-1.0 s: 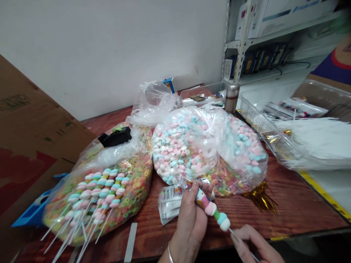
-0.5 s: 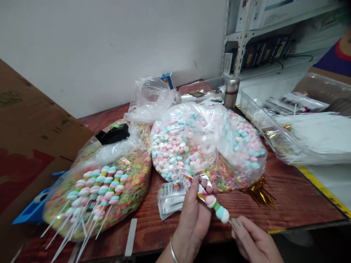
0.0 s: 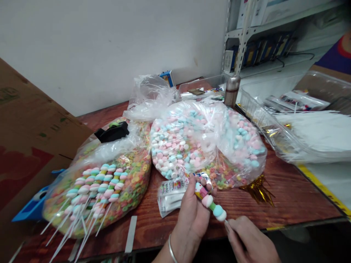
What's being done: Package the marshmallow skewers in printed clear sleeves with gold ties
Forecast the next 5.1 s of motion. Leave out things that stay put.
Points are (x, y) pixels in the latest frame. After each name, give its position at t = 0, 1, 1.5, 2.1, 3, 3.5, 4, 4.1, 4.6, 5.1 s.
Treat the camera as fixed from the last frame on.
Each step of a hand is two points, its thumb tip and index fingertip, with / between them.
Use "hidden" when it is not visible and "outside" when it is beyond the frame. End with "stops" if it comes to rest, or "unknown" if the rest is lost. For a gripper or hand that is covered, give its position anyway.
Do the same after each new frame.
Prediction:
pastel marshmallow skewer: (208, 202) (207, 197) (208, 192) (210, 189) (211, 195) (194, 187) (201, 179) (201, 179) (202, 177) (205, 171)
printed clear sleeve: (195, 186) (195, 182) (198, 179) (201, 175) (212, 177) (187, 172) (188, 165) (188, 164) (191, 160) (192, 157)
left hand: (193, 175)/(198, 180) (193, 175)/(203, 181) (199, 175)/(200, 172) (203, 176)/(213, 180) (212, 183)/(221, 185) (188, 167)/(193, 168) (192, 162)/(196, 163) (193, 161)/(196, 162) (194, 159)/(200, 162) (184, 150)/(192, 147)

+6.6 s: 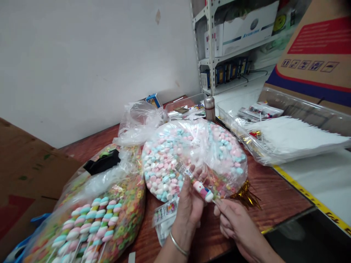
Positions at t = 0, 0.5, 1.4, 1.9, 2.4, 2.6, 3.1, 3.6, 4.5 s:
printed clear sleeve: (192, 180) (195, 180) (189, 184) (189, 185) (187, 185) (190, 187) (191, 184) (195, 183) (195, 183)
left hand: (191, 175)/(196, 171) (205, 180)/(210, 186) (190, 173)/(194, 176) (189, 173)/(191, 171) (176, 171)/(183, 175) (181, 172)/(188, 177) (188, 175)/(193, 178) (198, 179)/(205, 184) (194, 177)/(199, 178)
right hand: (217, 197)/(216, 214) (219, 209)/(213, 208) (218, 209)/(217, 221) (221, 212)/(224, 232) (222, 221)/(223, 234) (220, 216)/(221, 230) (218, 211)/(217, 219) (218, 207)/(217, 215) (220, 213)/(215, 210)

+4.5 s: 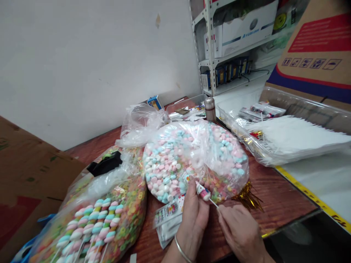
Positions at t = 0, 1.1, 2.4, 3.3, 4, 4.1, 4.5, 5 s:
pastel marshmallow skewer: (198, 187) (206, 174) (201, 179) (200, 183) (208, 202) (207, 205) (199, 194) (219, 190)
printed clear sleeve: (195, 184) (204, 173) (200, 177) (200, 183) (208, 202) (207, 205) (199, 194) (219, 190)
left hand: (194, 178)/(199, 179) (211, 192)/(205, 193) (207, 193)/(208, 192) (212, 193)/(214, 189) (218, 219)/(225, 217) (220, 223)/(227, 222) (207, 208)/(205, 207) (209, 198)/(212, 196)
right hand: (221, 215)/(215, 212) (227, 204)/(224, 208) (225, 207)/(220, 206) (219, 200)/(216, 210) (218, 223)/(225, 239) (217, 226)/(224, 241) (260, 193)/(256, 194) (262, 179)/(262, 187)

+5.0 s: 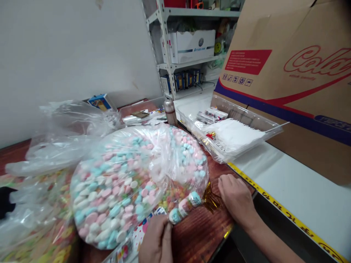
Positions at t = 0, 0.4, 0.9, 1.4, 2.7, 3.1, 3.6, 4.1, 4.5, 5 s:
pastel marshmallow skewer: (184, 208) (195, 197) (192, 192) (183, 187) (189, 237) outside hidden hidden hidden hidden
printed clear sleeve: (184, 208) (195, 197) (192, 192) (183, 187) (189, 235) outside hidden hidden hidden hidden
gold twist tie: hidden (190, 214) (185, 213) (183, 209) (192, 248) hidden hidden hidden hidden hidden
printed clear sleeve: (134, 240) (134, 240) (134, 240) (134, 240) (134, 240) (134, 240) (134, 240) (129, 254) (133, 252) outside
left hand: (173, 223)/(177, 219) (183, 218)/(187, 208) (179, 219)/(183, 206) (180, 207)/(181, 206) (175, 253)/(194, 245) outside unknown
right hand: (221, 181)/(222, 189) (193, 220)/(191, 219) (189, 222)/(186, 222) (186, 211)/(186, 214) (193, 250)/outside outside (144, 240)/(146, 239) (149, 229)/(144, 223) (164, 240)/(163, 223) outside

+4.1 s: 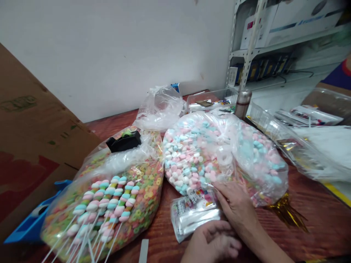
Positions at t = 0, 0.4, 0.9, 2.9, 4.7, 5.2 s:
printed clear sleeve: (196, 199) (203, 199) (206, 209) hidden (203, 199) (202, 194)
pastel marshmallow skewer: hidden hidden hidden (89, 208) (248, 222) (232, 221)
left hand: (226, 227)/(232, 219) (216, 203)/(215, 198) (218, 210)/(215, 215) unknown
right hand: (217, 191)/(211, 185) (236, 205)/(230, 193) (230, 219)/(227, 221) (89, 222)/(90, 233) unknown

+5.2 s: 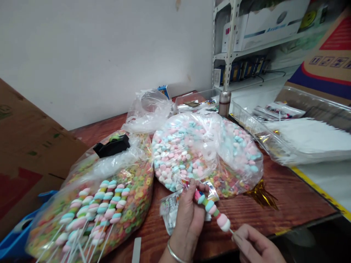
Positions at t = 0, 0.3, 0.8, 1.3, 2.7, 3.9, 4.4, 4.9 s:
printed clear sleeve: (189, 189) (190, 188) (196, 188) (197, 188) (200, 184) (205, 185) (211, 181) (203, 185)
pastel marshmallow skewer: (212, 209) (211, 204) (209, 202) (211, 204) (212, 198) (212, 194) (215, 186) (209, 194)
left hand: (196, 180)/(194, 182) (197, 179)/(197, 184) (200, 180)/(205, 187) (198, 181)/(207, 188) (202, 175)/(206, 178) (210, 181)/(217, 187) (216, 188)/(226, 189) (204, 175)/(205, 172)

